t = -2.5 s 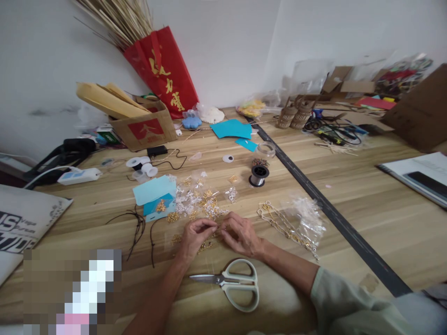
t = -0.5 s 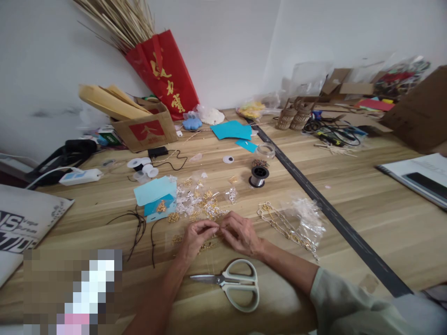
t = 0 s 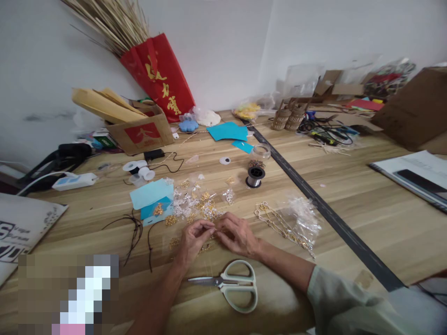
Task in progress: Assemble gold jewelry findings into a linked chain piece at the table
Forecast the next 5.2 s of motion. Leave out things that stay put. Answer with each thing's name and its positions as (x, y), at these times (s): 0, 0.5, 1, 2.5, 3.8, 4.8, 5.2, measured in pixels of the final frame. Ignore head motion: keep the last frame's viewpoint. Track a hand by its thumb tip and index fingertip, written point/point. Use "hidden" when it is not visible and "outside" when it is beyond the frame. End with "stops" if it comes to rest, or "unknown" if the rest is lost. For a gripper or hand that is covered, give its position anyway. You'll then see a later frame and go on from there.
left hand: (215, 230)/(214, 228) (212, 227)/(207, 222) (213, 223)/(209, 218) (222, 223)/(234, 220) (225, 203)/(224, 204) (226, 203)/(227, 206) (220, 211)/(220, 213)
right hand: (219, 234)/(216, 231) (225, 231)/(223, 230) (227, 219)/(225, 214) (240, 211)/(238, 213) (238, 216)/(237, 218) stops

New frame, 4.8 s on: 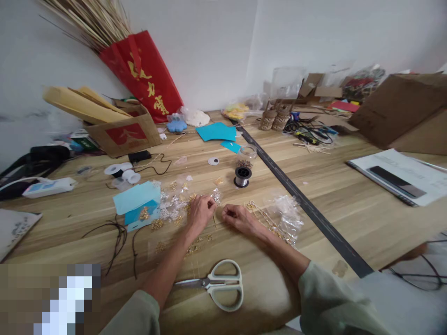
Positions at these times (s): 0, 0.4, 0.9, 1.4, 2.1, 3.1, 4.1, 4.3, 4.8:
left hand: (214, 204)/(215, 207) (207, 212)/(207, 215) (201, 219)/(202, 220) (203, 230)/(206, 232) stops

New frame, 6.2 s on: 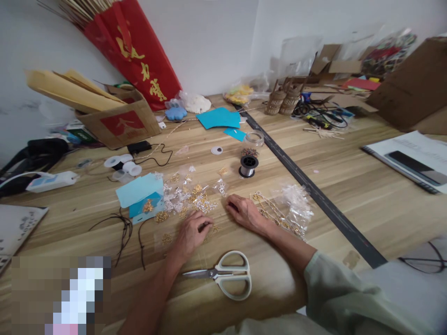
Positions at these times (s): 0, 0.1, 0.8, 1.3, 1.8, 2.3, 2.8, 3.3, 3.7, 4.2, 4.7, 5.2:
left hand: (210, 223)/(213, 225) (210, 223)/(214, 225) (212, 225)/(215, 226) (212, 225)/(215, 226) (214, 226)/(215, 227) (214, 225)/(216, 227) (215, 226)/(216, 227) (215, 226)/(216, 227) (217, 226)/(217, 228) (217, 226)/(219, 228) (215, 221)/(216, 223) (207, 218)/(208, 217)

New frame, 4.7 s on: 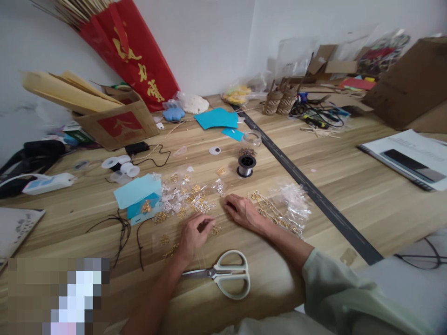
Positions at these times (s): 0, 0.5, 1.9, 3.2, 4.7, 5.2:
gold beaded chain on thin wire: (208, 235) (203, 238) (201, 240) (187, 246) stops
left hand: (213, 221)/(215, 223) (205, 218)/(206, 216) (209, 221)/(210, 226) (186, 212)/(188, 213) (180, 213)/(184, 216) unknown
right hand: (227, 206)/(226, 208) (223, 210)/(221, 213) (214, 223)/(214, 226) (211, 217)/(210, 219) (215, 202)/(218, 205) (217, 200)/(219, 203)

